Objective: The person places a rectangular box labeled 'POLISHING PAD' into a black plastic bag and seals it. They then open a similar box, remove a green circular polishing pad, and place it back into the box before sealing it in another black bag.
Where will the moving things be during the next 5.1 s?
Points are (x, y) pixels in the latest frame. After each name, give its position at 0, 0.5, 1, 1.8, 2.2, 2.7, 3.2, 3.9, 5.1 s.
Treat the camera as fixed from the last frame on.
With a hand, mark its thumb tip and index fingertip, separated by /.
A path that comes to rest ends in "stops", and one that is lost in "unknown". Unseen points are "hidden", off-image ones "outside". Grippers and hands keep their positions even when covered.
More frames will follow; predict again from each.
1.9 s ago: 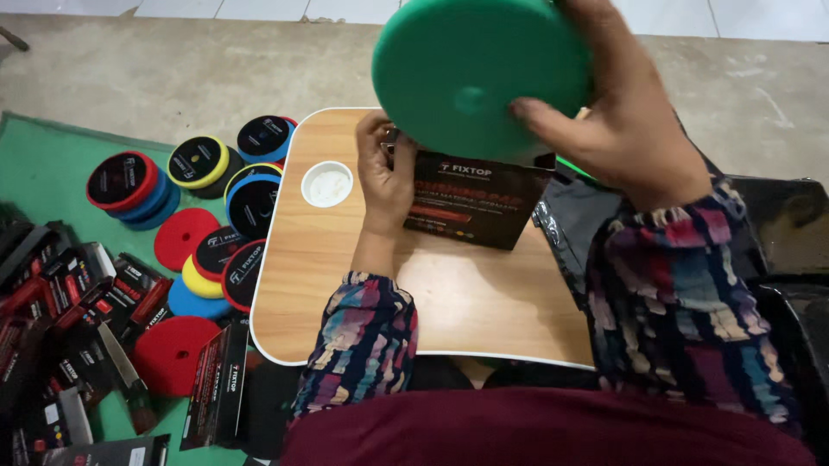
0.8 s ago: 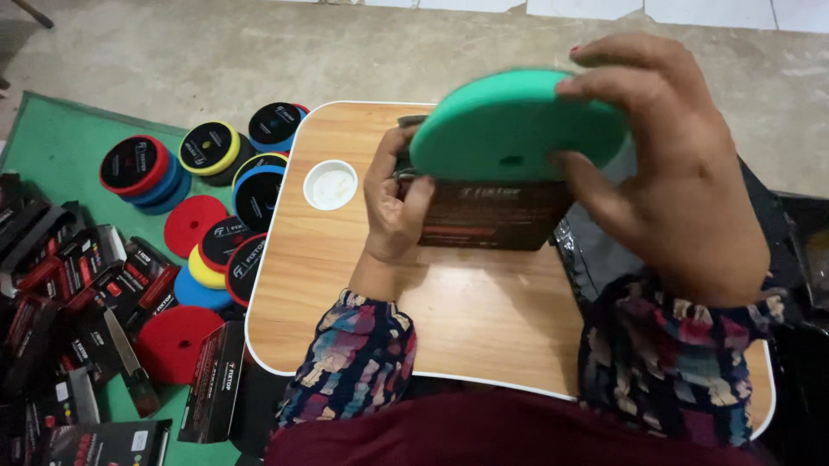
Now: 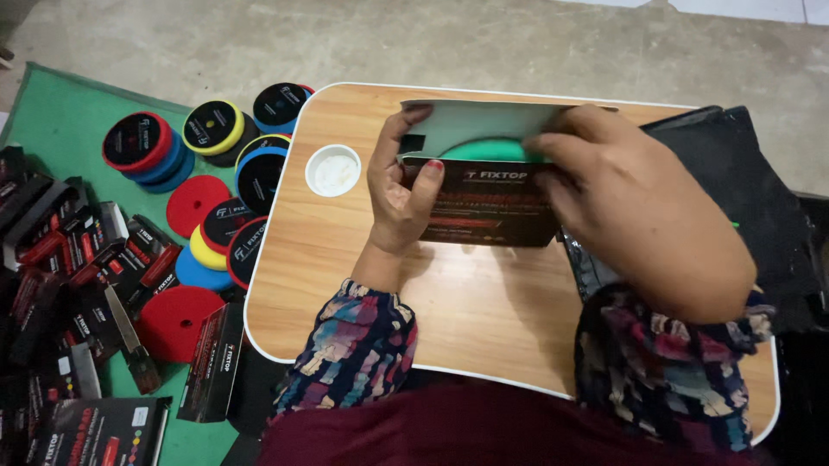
green round foam polishing pad: (492, 151) (480, 165) (499, 173) hidden hidden hidden hidden hidden hidden
black FIXTOP polishing pad box: (486, 197) (484, 201) (499, 208) (493, 209) (489, 204) (489, 206) (488, 206) (486, 198) (478, 243)
black plastic bag with cut-out handle: (732, 188) (732, 188) (732, 188) (732, 188) (732, 188) (732, 188) (732, 188) (732, 188) (681, 230)
green-handled brush: hidden (706, 220) (706, 220) (706, 220) hidden hidden hidden hidden (682, 178)
left hand: (434, 162)/(423, 115) (432, 159)/(425, 119) (428, 160)/(418, 129) (422, 151)/(426, 126) (415, 137)/(421, 131) (414, 143)/(420, 138) (445, 157)/(421, 149) (439, 132)/(420, 131) (588, 162)/(569, 148)
right hand: (541, 177)/(530, 151) (489, 217)/(505, 162) (564, 195)/(575, 190) (552, 168)/(540, 156) (545, 152)/(537, 150) (537, 166)/(540, 162) (552, 181)/(551, 161) (547, 145)/(542, 133) (666, 173)/(675, 175)

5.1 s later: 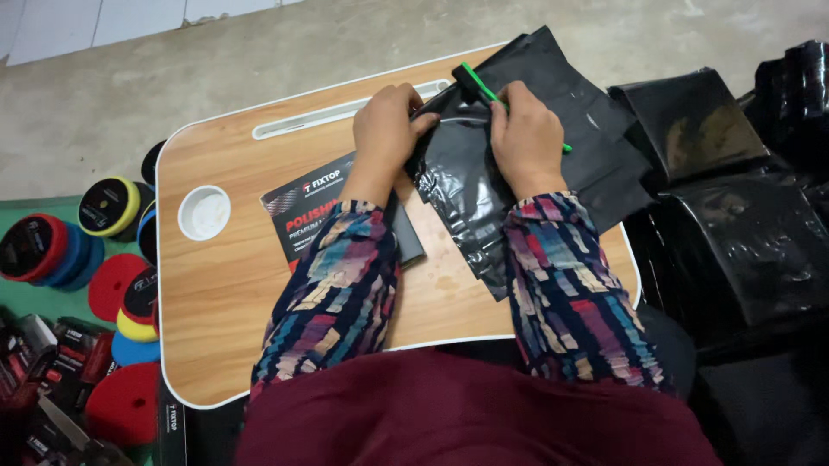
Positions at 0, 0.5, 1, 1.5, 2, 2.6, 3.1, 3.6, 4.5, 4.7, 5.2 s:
black plastic bag with cut-out handle: (505, 149) (491, 141) (411, 108) (299, 154) (283, 144) (356, 153) (320, 150) (309, 152) (277, 165) (273, 167) (230, 171)
green-handled brush: (505, 104) (539, 78) (549, 84) (549, 117) stops
left hand: (435, 117)/(415, 110) (413, 95)/(409, 98) (307, 45)/(293, 36) (196, 148)/(187, 142) (185, 173)/(192, 134) (281, 173)/(242, 134) (205, 168)/(224, 169) (233, 162)/(206, 139) (355, 204)/(349, 205) (318, 188)/(322, 190) (221, 172)/(229, 167)
right hand: (496, 104)/(503, 102) (531, 73)/(536, 77) (541, 81)/(548, 85) (452, 131)/(445, 87) (421, 155)/(381, 140) (432, 92)/(430, 94) (419, 107)/(418, 111) (399, 149)/(394, 137) (371, 167)/(389, 161) (373, 167)/(385, 150) (367, 165)/(370, 139)

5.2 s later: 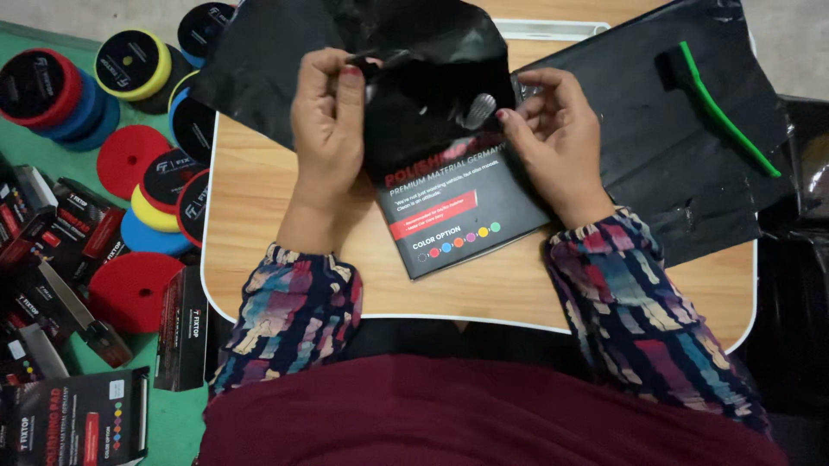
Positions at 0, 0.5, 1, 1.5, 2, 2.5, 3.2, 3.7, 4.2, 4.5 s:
black FIXTOP polishing pad box: (453, 192) (437, 181) (491, 166) (540, 120) (527, 87) (521, 108) (532, 147) (534, 146) (529, 154) (528, 155)
black plastic bag with cut-out handle: (356, 71) (333, 66) (330, 69) (322, 72) (317, 72) (318, 88) (325, 91) (331, 83) (318, 91) (319, 95)
left hand: (350, 69)/(356, 66) (370, 72)/(372, 64) (375, 81)/(379, 79) (382, 96)/(400, 87) (389, 74)/(395, 62) (392, 69)/(387, 43) (414, 70)/(406, 41) (426, 40)/(412, 45) (415, 26)/(404, 28) (418, 28)/(408, 34)
right hand: (505, 111)/(522, 80) (472, 163)/(494, 123) (545, 133)/(552, 74) (613, 113)/(639, 37) (592, 77)/(621, 34) (566, 82)/(578, 49) (566, 97)/(568, 67) (566, 99)/(563, 69) (567, 103)/(560, 72) (563, 104)/(553, 74)

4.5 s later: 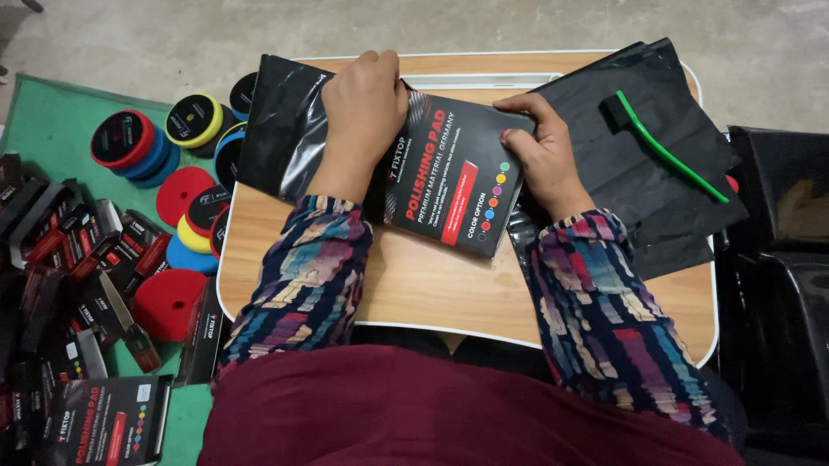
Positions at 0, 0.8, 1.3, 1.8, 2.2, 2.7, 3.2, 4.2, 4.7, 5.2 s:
black FIXTOP polishing pad box: (455, 168) (444, 236) (428, 219) (439, 216) (442, 225) (448, 218) (437, 224) (434, 227) (433, 216) (432, 207)
black plastic bag with cut-out handle: (315, 133) (341, 135) (354, 113) (374, 113) (382, 111) (399, 100) (343, 123) (343, 120) stops
left hand: (394, 81)/(385, 85) (439, 151)/(439, 149) (354, 203)/(335, 184) (353, 203)/(343, 197) (363, 197)/(344, 159) (353, 160)/(350, 161) (336, 206)/(327, 211) (327, 216)/(340, 204) (330, 216)/(335, 189) (350, 220)/(353, 191)
right hand: (509, 135)/(499, 111) (457, 194)/(449, 138) (458, 176)/(448, 131) (464, 172)/(454, 133) (468, 178)/(453, 137) (481, 168)/(462, 129) (466, 172)/(449, 135) (462, 182)/(439, 146) (464, 166)/(449, 132) (468, 159)/(457, 126)

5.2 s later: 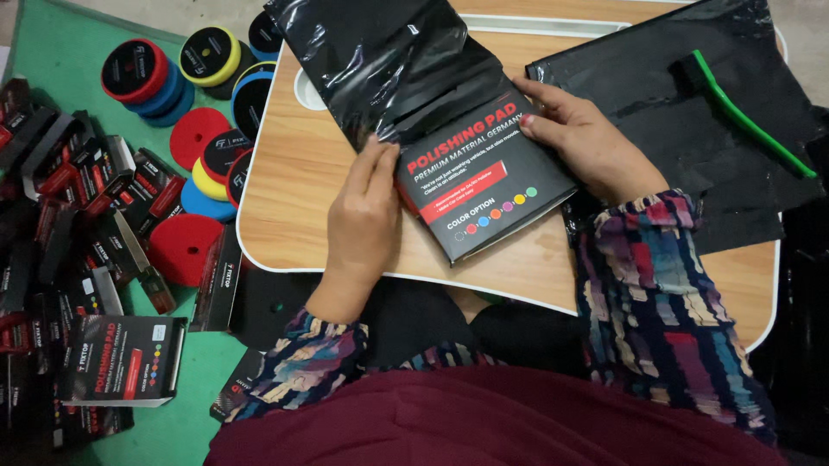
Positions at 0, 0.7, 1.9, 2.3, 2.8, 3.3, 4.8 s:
black FIXTOP polishing pad box: (474, 172) (470, 165) (463, 159) (456, 142) (453, 141) (441, 136) (462, 209)
black plastic bag with cut-out handle: (391, 58) (387, 61) (386, 77) (399, 50) (398, 51) (390, 55) (356, 105)
left hand: (387, 178)/(393, 147) (382, 186)/(376, 160) (395, 194)/(388, 192) (442, 241)/(385, 149) (432, 235)/(378, 145) (422, 230)/(380, 150) (471, 114)/(473, 112)
right hand: (523, 121)/(512, 82) (520, 119)/(508, 79) (516, 109)/(515, 84) (513, 111)/(519, 69) (500, 121)/(513, 66) (491, 125)/(501, 75) (494, 172)/(506, 100)

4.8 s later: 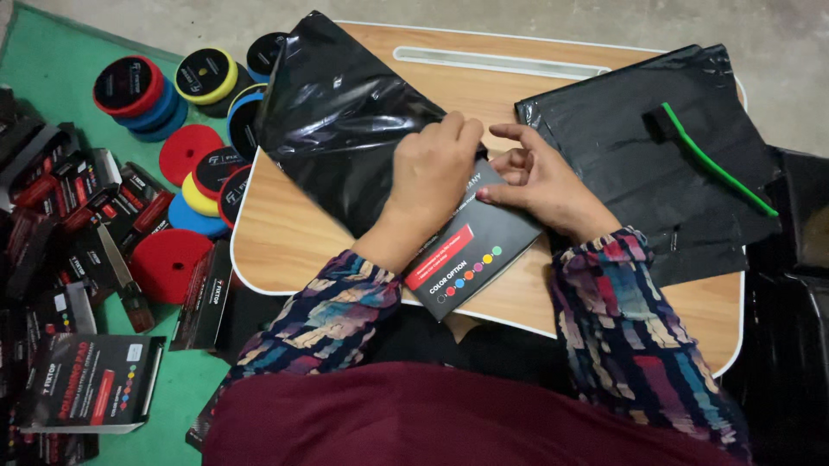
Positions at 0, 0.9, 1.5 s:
black FIXTOP polishing pad box: (453, 230) (446, 162) (429, 143)
black plastic bag with cut-out handle: (356, 129) (414, 92) (405, 98)
left hand: (465, 142)/(467, 140) (433, 261)/(385, 142) (406, 215)/(366, 158)
right hand: (485, 196)/(496, 130) (497, 151)/(513, 108) (487, 190)/(492, 113)

